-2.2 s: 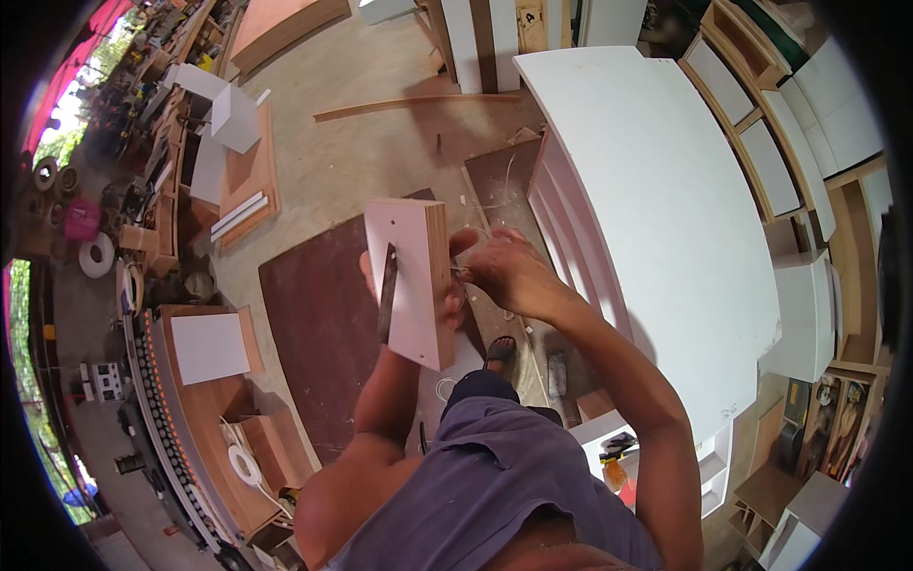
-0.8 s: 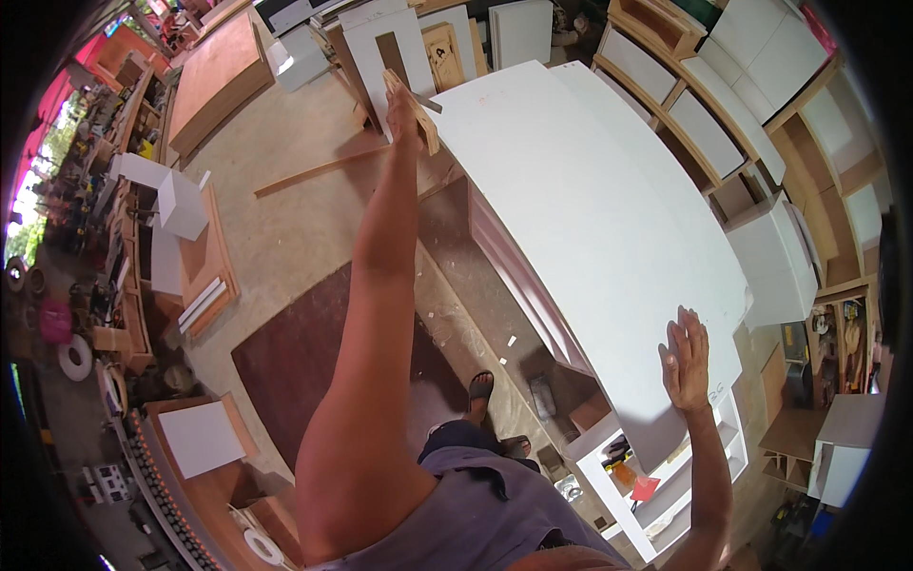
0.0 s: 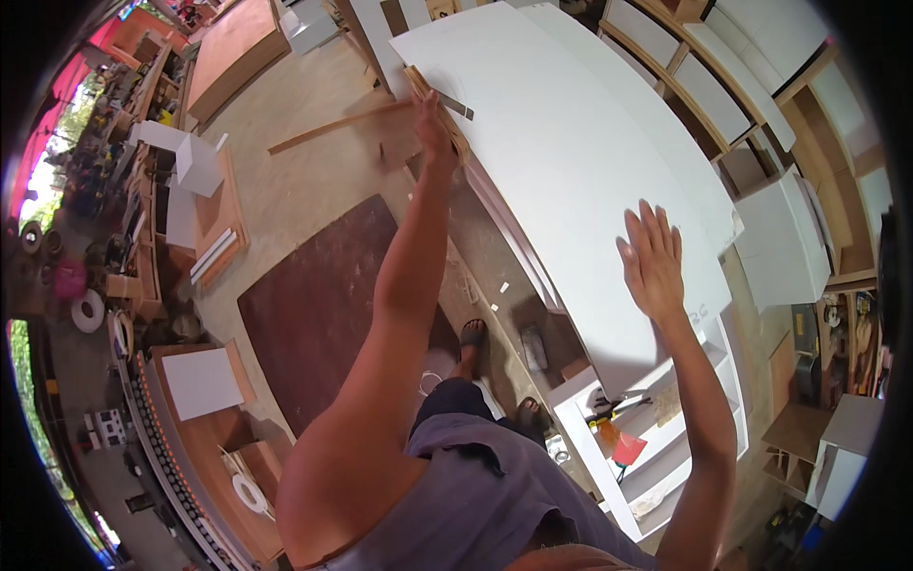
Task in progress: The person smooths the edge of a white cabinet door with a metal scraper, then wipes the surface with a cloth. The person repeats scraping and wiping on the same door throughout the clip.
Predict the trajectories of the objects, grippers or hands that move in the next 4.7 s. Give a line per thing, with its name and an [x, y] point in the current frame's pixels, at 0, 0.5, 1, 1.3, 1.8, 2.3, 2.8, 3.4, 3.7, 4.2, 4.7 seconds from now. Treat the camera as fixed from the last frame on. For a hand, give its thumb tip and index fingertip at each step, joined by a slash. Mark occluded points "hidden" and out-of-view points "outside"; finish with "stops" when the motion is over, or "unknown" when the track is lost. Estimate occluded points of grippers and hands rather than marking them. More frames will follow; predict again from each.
wooden edge trimmer block with blade: [439, 114] [554, 313] [551, 446] [424, 449] [648, 360] [646, 368] stops
flat metal scraper file with yellow-black handle: [611, 411] [611, 411] [611, 411] [611, 411] [611, 411] [624, 407] [610, 394] [489, 400] [577, 381] [605, 383] [620, 339]
left hand: [428, 92]/[431, 88] [556, 307]/[528, 276] [541, 444]/[555, 424] [436, 434]/[441, 427] [642, 366]/[649, 349] [610, 421]/[605, 411] [584, 406]/[579, 412] [488, 426]/[492, 406] [555, 411]/[563, 372] [568, 410]/[595, 387] [589, 366]/[610, 336]
right hand: [629, 250]/[634, 219] [619, 231]/[625, 201] [631, 240]/[626, 220] [573, 472]/[577, 465] [533, 523]/[531, 521] [516, 531]/[506, 524] [603, 492]/[606, 488] [604, 383]/[627, 314] [647, 292]/[659, 258] [653, 246]/[668, 211] [649, 244]/[665, 209]

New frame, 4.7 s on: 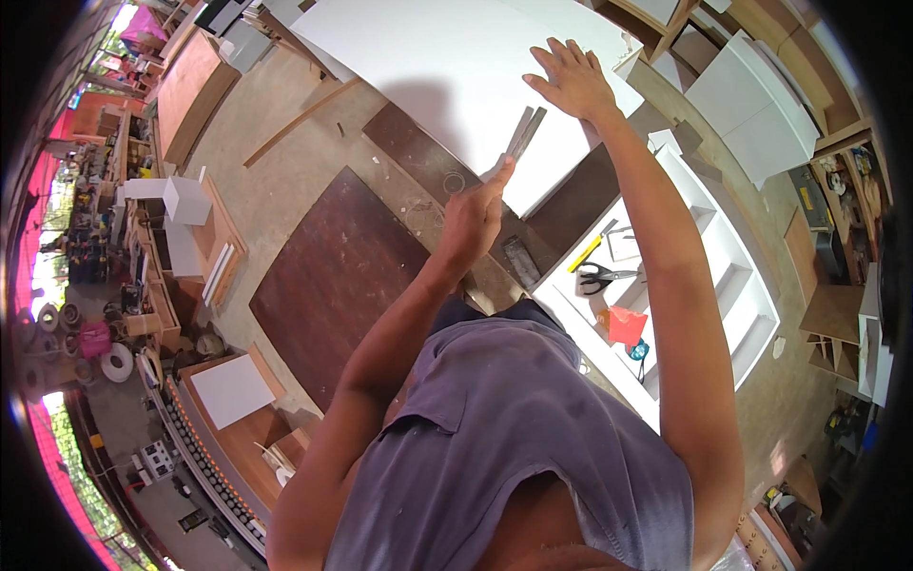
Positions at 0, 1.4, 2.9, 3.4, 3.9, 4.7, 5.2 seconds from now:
flat metal scraper file with yellow-black handle: [514, 156] [535, 208] [475, 110] [470, 177] [452, 109] [462, 125] [498, 151]
left hand: [496, 194]/[507, 159] [493, 243]/[521, 208] [445, 156]/[456, 120] [425, 196]/[439, 165] [415, 157]/[426, 121] [447, 170]/[452, 152] [459, 170]/[461, 183]
right hand: [530, 78]/[539, 48] [527, 73]/[548, 48] [521, 63]/[518, 42] [528, 66]/[526, 42] unknown

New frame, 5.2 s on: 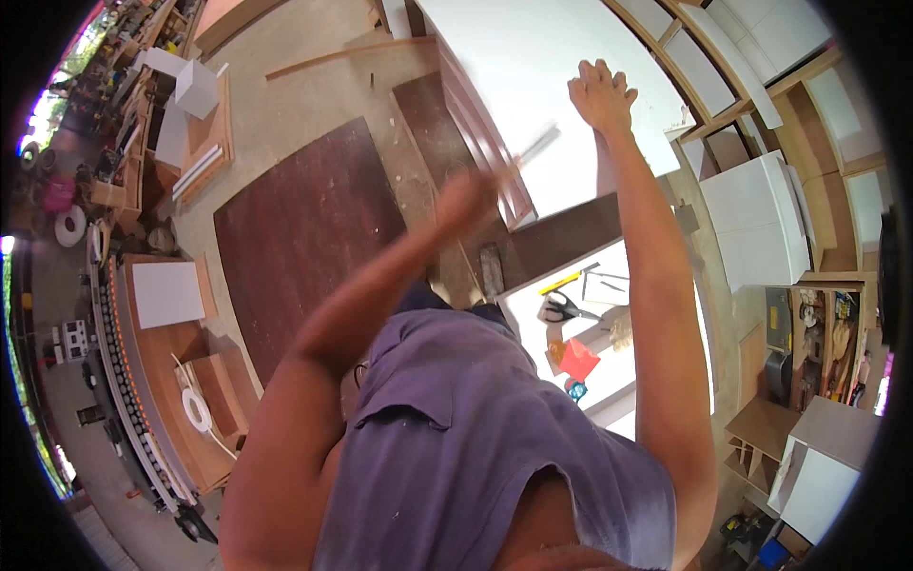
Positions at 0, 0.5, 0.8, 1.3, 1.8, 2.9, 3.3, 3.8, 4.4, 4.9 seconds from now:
flat metal scraper file with yellow-black handle: [525, 157] [513, 170] [482, 88] [469, 116] [467, 88] [460, 44] [461, 23] [456, 31] [455, 36] [446, 48]
left hand: [488, 158]/[483, 171] [478, 200]/[506, 170] [452, 128]/[472, 94] [431, 135]/[458, 108] [430, 118]/[456, 91] [439, 72]/[459, 43] [436, 55]/[456, 34] [422, 67]/[449, 41] [429, 67]/[449, 43] [413, 85]/[439, 58]
right hand: [580, 87]/[587, 74] [577, 87]/[585, 73] [540, 39]/[550, 22] [535, 37]/[544, 25] [533, 41]/[541, 29] [529, 16]/[535, 15] [520, 14]/[527, 7] stops

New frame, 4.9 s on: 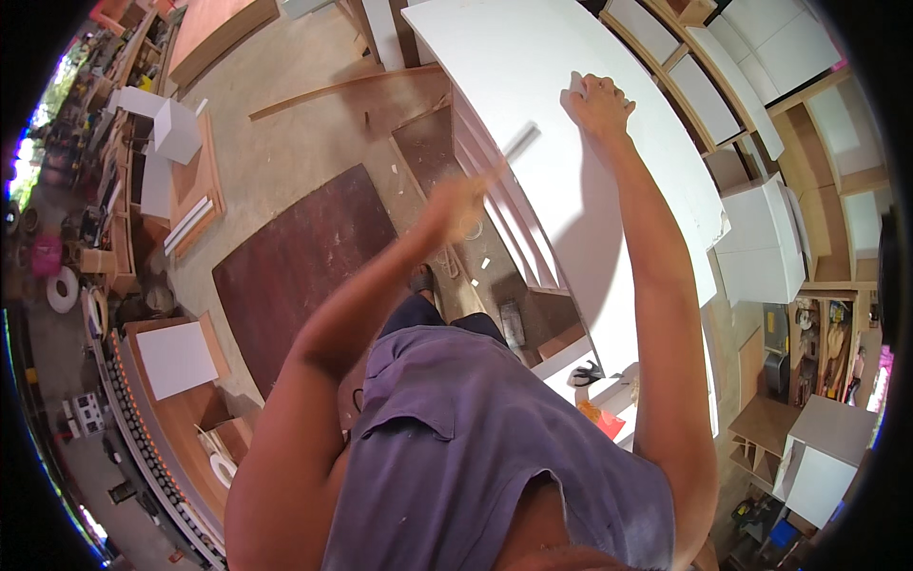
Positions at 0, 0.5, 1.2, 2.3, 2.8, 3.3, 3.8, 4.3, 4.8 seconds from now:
flat metal scraper file with yellow-black handle: [509, 157] [498, 138] [487, 64] [482, 101] [473, 103] [481, 119] [443, 40] [461, 74] [471, 126]
left hand: [472, 205]/[502, 170] [461, 167]/[488, 142] [463, 103]/[487, 75] [449, 147]/[472, 112] [436, 129]/[462, 104] [444, 145]/[470, 130] [424, 85]/[447, 57] [427, 104]/[451, 84] [430, 136]/[462, 118]
right hand: [577, 95]/[583, 84] [567, 79]/[575, 70] [561, 76]/[572, 61] [553, 57]/[560, 46] [544, 54]/[552, 44] [547, 57]/[555, 43] [528, 28]/[534, 20] stops

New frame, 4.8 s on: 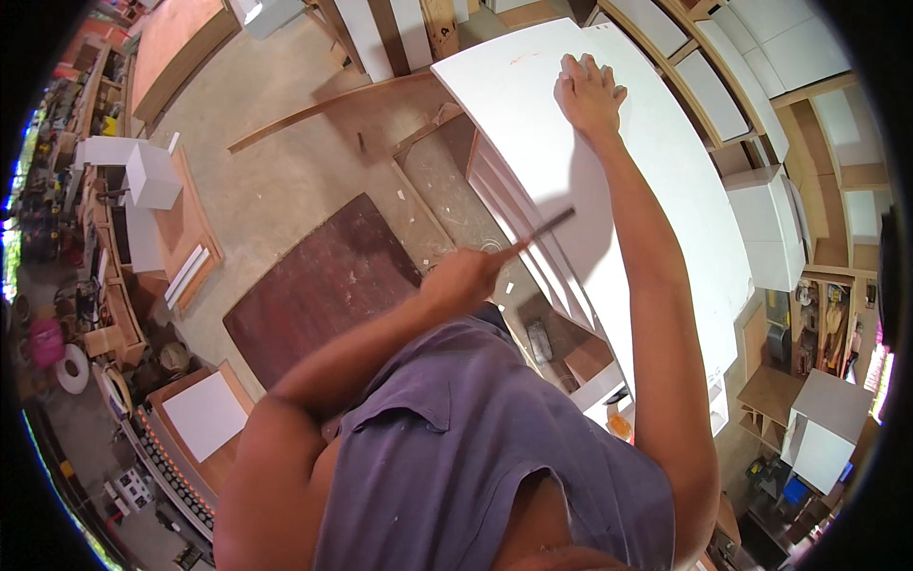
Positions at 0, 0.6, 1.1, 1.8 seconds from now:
flat metal scraper file with yellow-black handle: [532, 237] [486, 133] [492, 184] [469, 130]
left hand: [489, 254]/[518, 223] [446, 173]/[470, 134] [447, 190]/[478, 161] [431, 167]/[458, 139]
right hand: [568, 77]/[570, 60] [535, 53]/[540, 34] stops

